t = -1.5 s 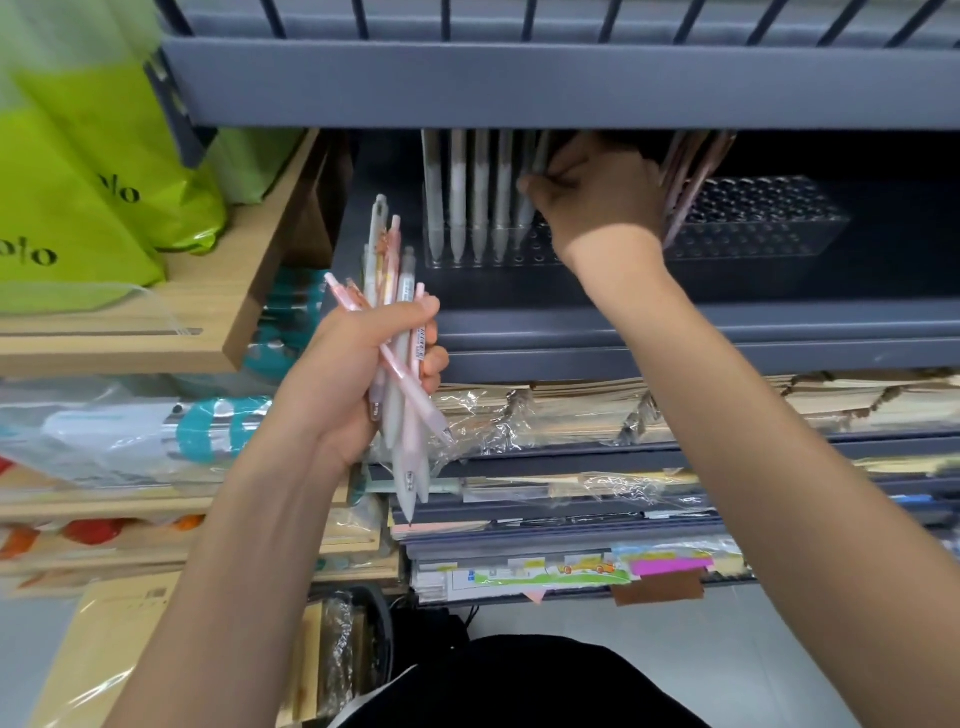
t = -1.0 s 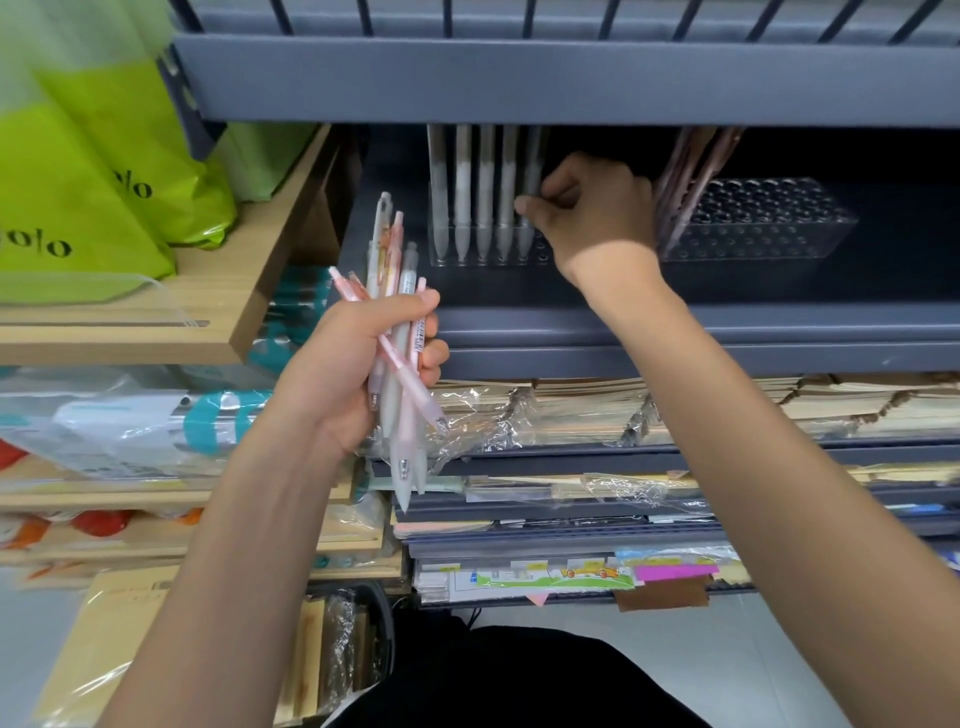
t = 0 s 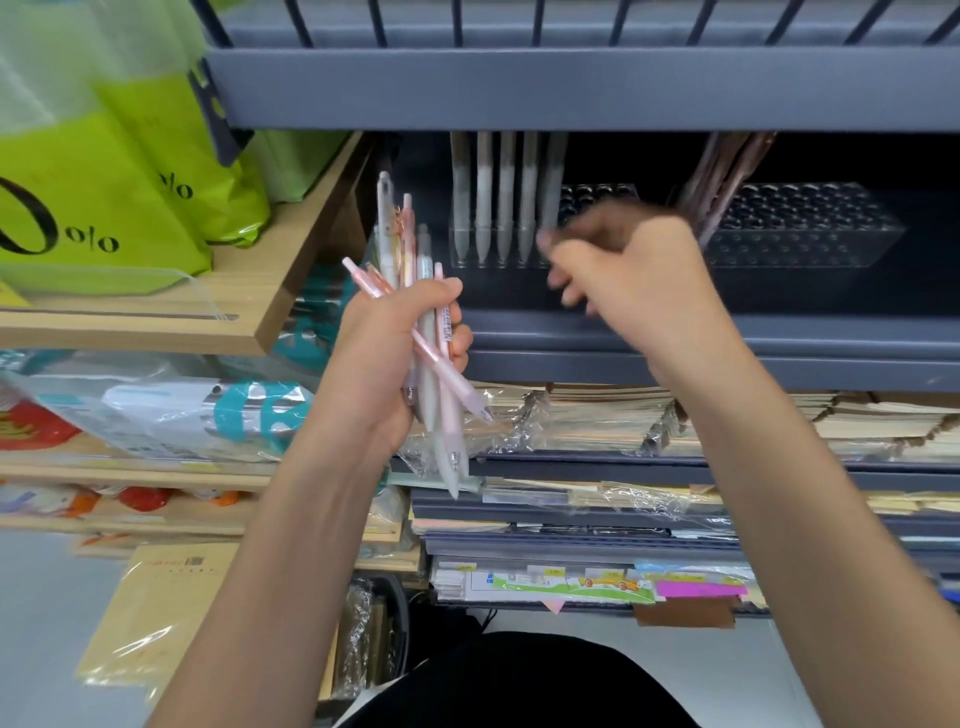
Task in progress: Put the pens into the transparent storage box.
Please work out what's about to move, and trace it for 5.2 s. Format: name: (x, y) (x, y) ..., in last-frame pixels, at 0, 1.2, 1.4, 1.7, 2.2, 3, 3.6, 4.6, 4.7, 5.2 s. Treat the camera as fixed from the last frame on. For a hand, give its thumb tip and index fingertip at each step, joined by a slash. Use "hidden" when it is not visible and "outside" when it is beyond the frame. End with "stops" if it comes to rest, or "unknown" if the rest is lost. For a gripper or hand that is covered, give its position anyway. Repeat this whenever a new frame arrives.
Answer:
bunch of pink, white and grey pens: (423, 339) (516, 342) (534, 348) (551, 352) (561, 361) (582, 341) (612, 326) (610, 340) stops
pink pen: (418, 341) (850, 254) outside (789, 162) (724, 173) hidden hidden hidden hidden hidden
pink pen: (449, 369) (546, 376) (562, 380) (578, 386) (586, 392) (614, 366) (687, 355) (777, 180) (761, 179) (725, 192)
left hand: (460, 285)/(445, 289) (540, 288)/(520, 296) (560, 294)/(538, 299) (582, 303)/(561, 304) (595, 307)/(575, 307) (612, 277)/(590, 287) (638, 270)/(629, 276) (629, 277)/(609, 289) (633, 275)/(618, 290) (628, 281)/(620, 287)
right hand: (540, 233)/(553, 259) (817, 317)/(789, 301) (822, 224)/(825, 219) (766, 177)/(753, 182) (701, 209)/(708, 182) (708, 382)/(708, 403) (707, 386)/(703, 397) (807, 177)/(772, 180) (787, 171)/(762, 176) (735, 173)/(745, 180)

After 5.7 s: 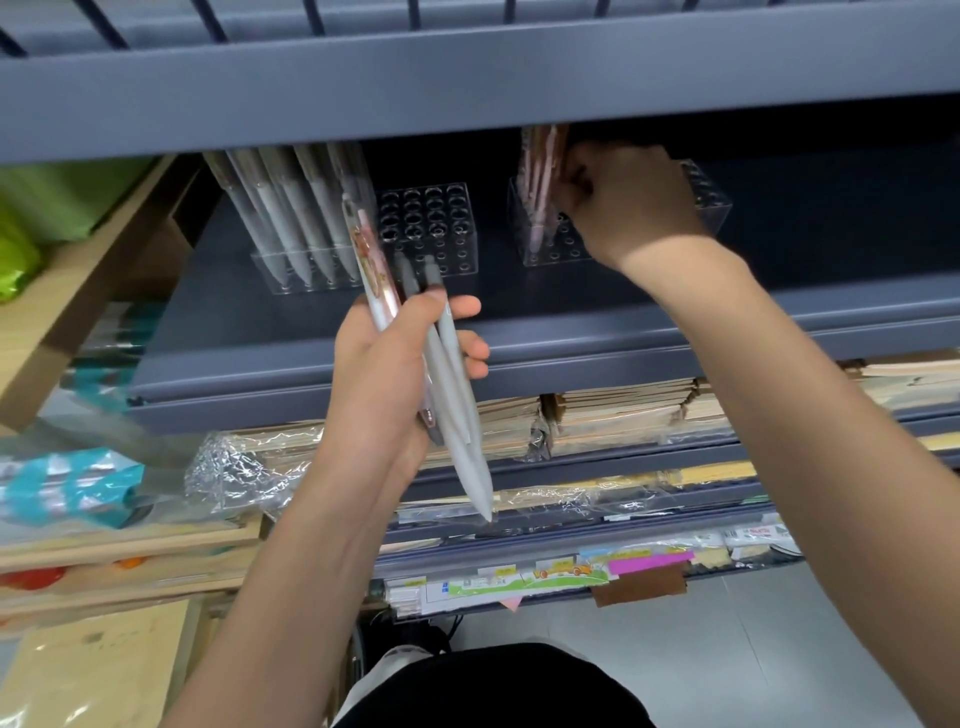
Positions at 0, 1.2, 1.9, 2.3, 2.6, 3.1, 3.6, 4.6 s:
bunch of pink, white and grey pens: (426, 360) (350, 377) (237, 363) (236, 371) (231, 369) (229, 367) (198, 355) (188, 337)
grey pen: (454, 354) (463, 339) (433, 160) (394, 166) (391, 174) (363, 179) stops
grey pen: hidden hidden hidden hidden hidden (237, 365) (230, 360) (434, 162)
left hand: (438, 295)/(436, 296) (346, 297)/(338, 297) (227, 308)/(217, 298) (224, 306)/(220, 305) (215, 305)/(211, 298) (216, 308)/(213, 300) (159, 279)/(184, 298) (174, 271)/(164, 283)
right hand: (560, 175)/(568, 177) (455, 392)/(453, 392) (435, 187)/(425, 185) (412, 169)/(408, 153) (397, 166)/(404, 151) (298, 358)/(331, 380) (310, 400)/(301, 377) (431, 184)/(415, 197)

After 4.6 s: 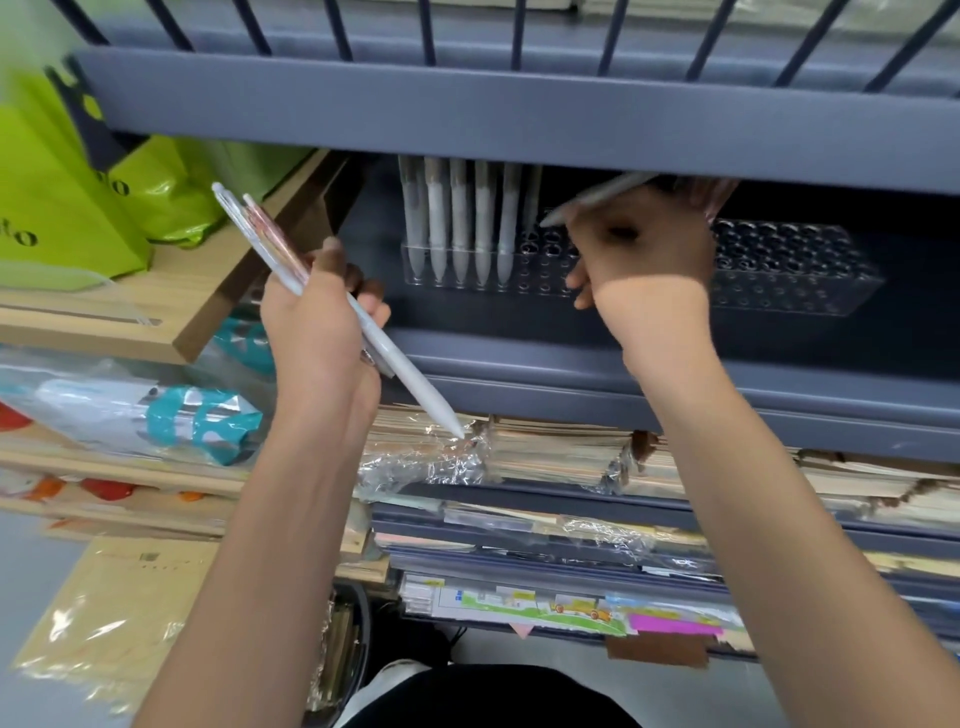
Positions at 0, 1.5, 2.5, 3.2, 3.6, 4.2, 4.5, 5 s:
bunch of pink, white and grey pens: (338, 309) (348, 314) (360, 319) (372, 326) (434, 380) (431, 414) (403, 411) (397, 405)
grey pen: (607, 192) (526, 207) hidden hidden hidden hidden hidden hidden
white pen: (390, 356) (403, 365) (562, 199) (533, 209) (528, 201) (528, 201) (528, 201) hidden
white pen: (285, 273) (296, 270) (335, 267) (353, 272) (441, 322) (579, 208) (560, 212) (532, 223)
pink pen: hidden hidden hidden hidden (465, 333) (459, 353) (424, 340) (425, 346)
grey pen: hidden hidden hidden hidden hidden (423, 405) (393, 400) (386, 397)
left hand: (340, 248)/(332, 257) (352, 249)/(337, 262) (348, 236)/(364, 276) (378, 245)/(378, 282) (466, 332)/(469, 355) (463, 339)/(476, 369) (425, 327)/(441, 358) (423, 330)/(440, 360)
right hand: (588, 210)/(570, 220) (412, 375)/(442, 388) (570, 202)/(553, 220) (543, 198)/(540, 210) (450, 257)/(456, 279) (659, 192)/(644, 180) (624, 173)/(595, 183) (534, 173)/(540, 182)

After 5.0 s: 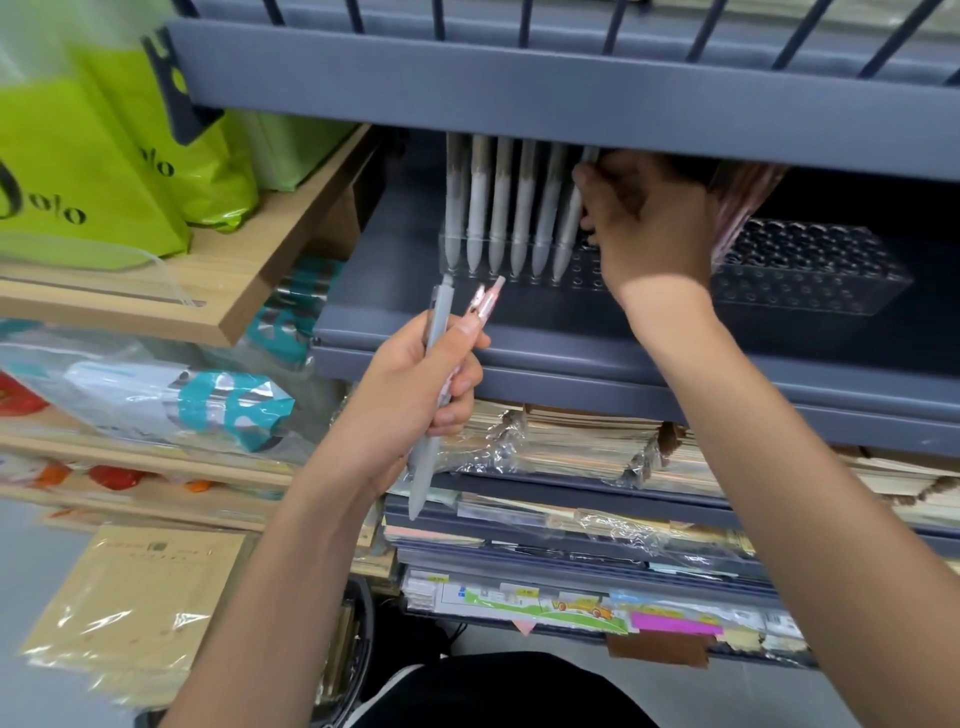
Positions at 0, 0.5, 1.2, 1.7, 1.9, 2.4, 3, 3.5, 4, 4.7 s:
bunch of pink, white and grey pens: (441, 390) (445, 396) (474, 498) (551, 442) (588, 406) (610, 378) (566, 379) hidden hidden hidden
pink pen: (468, 333) (468, 342) (631, 396) (947, 263) (903, 218) (747, 239) (760, 235) (760, 235) hidden hidden
white pen: hidden hidden (472, 544) (570, 482) (616, 436) (640, 398) (597, 399) (629, 404) (706, 206) (602, 185)
grey pen: (430, 383) (434, 384) (471, 470) (540, 408) (574, 374) (597, 359) (547, 355) (561, 342) (460, 259) (462, 263)
left hand: (469, 316)/(483, 347) (473, 319)/(483, 351) (506, 416)/(524, 439) (557, 391)/(574, 366) (594, 350)/(606, 319) (607, 316)/(615, 301) (567, 319)/(573, 294) (583, 309)/(598, 287) (454, 238)/(485, 280) (461, 243)/(490, 282)
right hand: (580, 164)/(584, 174) (580, 207)/(589, 198) (705, 341)/(673, 362) (959, 228)/(932, 229) (954, 201)/outside (788, 183)/(761, 206) (796, 247)/(783, 234) (628, 440)/(622, 433) (664, 231)/(674, 230) (623, 170)/(614, 221)

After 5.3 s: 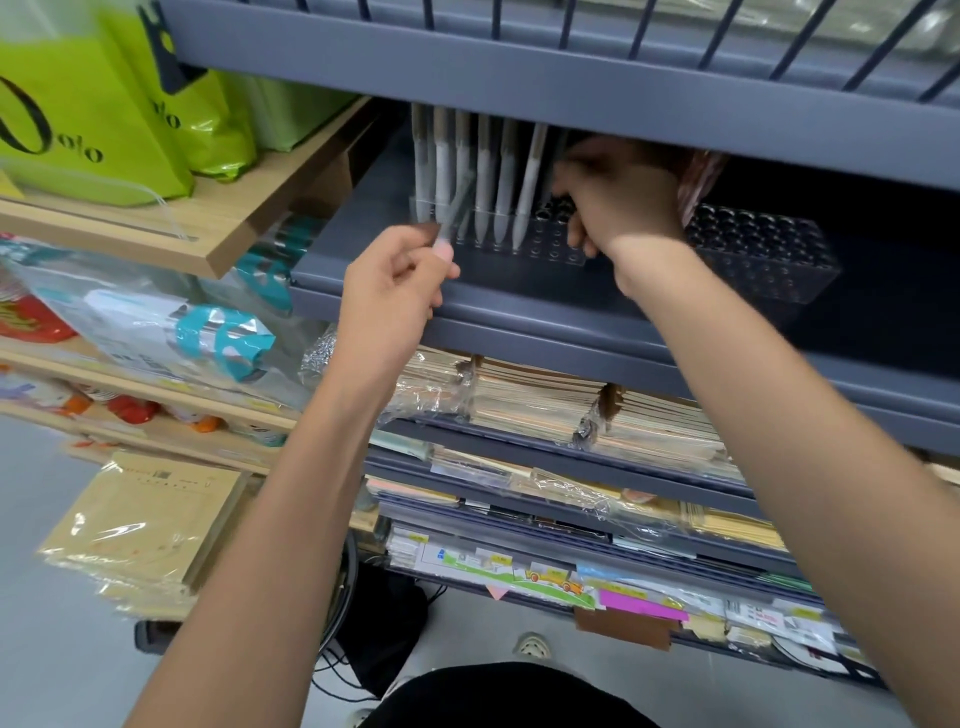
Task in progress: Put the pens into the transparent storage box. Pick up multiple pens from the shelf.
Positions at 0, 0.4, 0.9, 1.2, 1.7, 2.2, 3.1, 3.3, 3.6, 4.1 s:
grey pen: (451, 222) (536, 227) (601, 167) (568, 165) (558, 166) (553, 173) hidden hidden hidden hidden
left hand: (442, 244)/(441, 240) (495, 265)/(511, 246) (483, 306)/(467, 277) (481, 306)/(466, 276) (479, 306)/(464, 275) (479, 307)/(464, 277) (396, 373)/(430, 380) (418, 550)/(432, 565) (422, 717)/outside outside
right hand: (569, 162)/(556, 185) (538, 220)/(538, 232) (621, 170)/(605, 166) (608, 130)/(626, 124) (593, 120)/(604, 103) (569, 146)/(589, 126) (642, 404)/(627, 403) (629, 646)/(620, 640) outside outside

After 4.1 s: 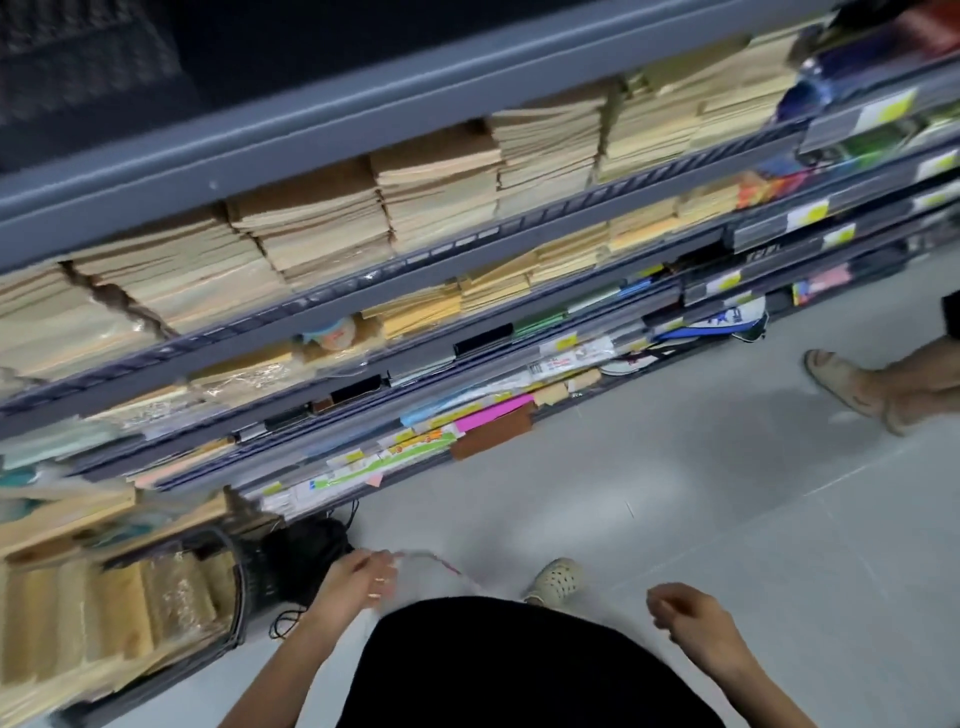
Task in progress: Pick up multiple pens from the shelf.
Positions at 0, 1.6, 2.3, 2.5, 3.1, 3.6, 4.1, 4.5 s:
right hand: (656, 613)/(647, 615) outside outside outside outside outside outside outside

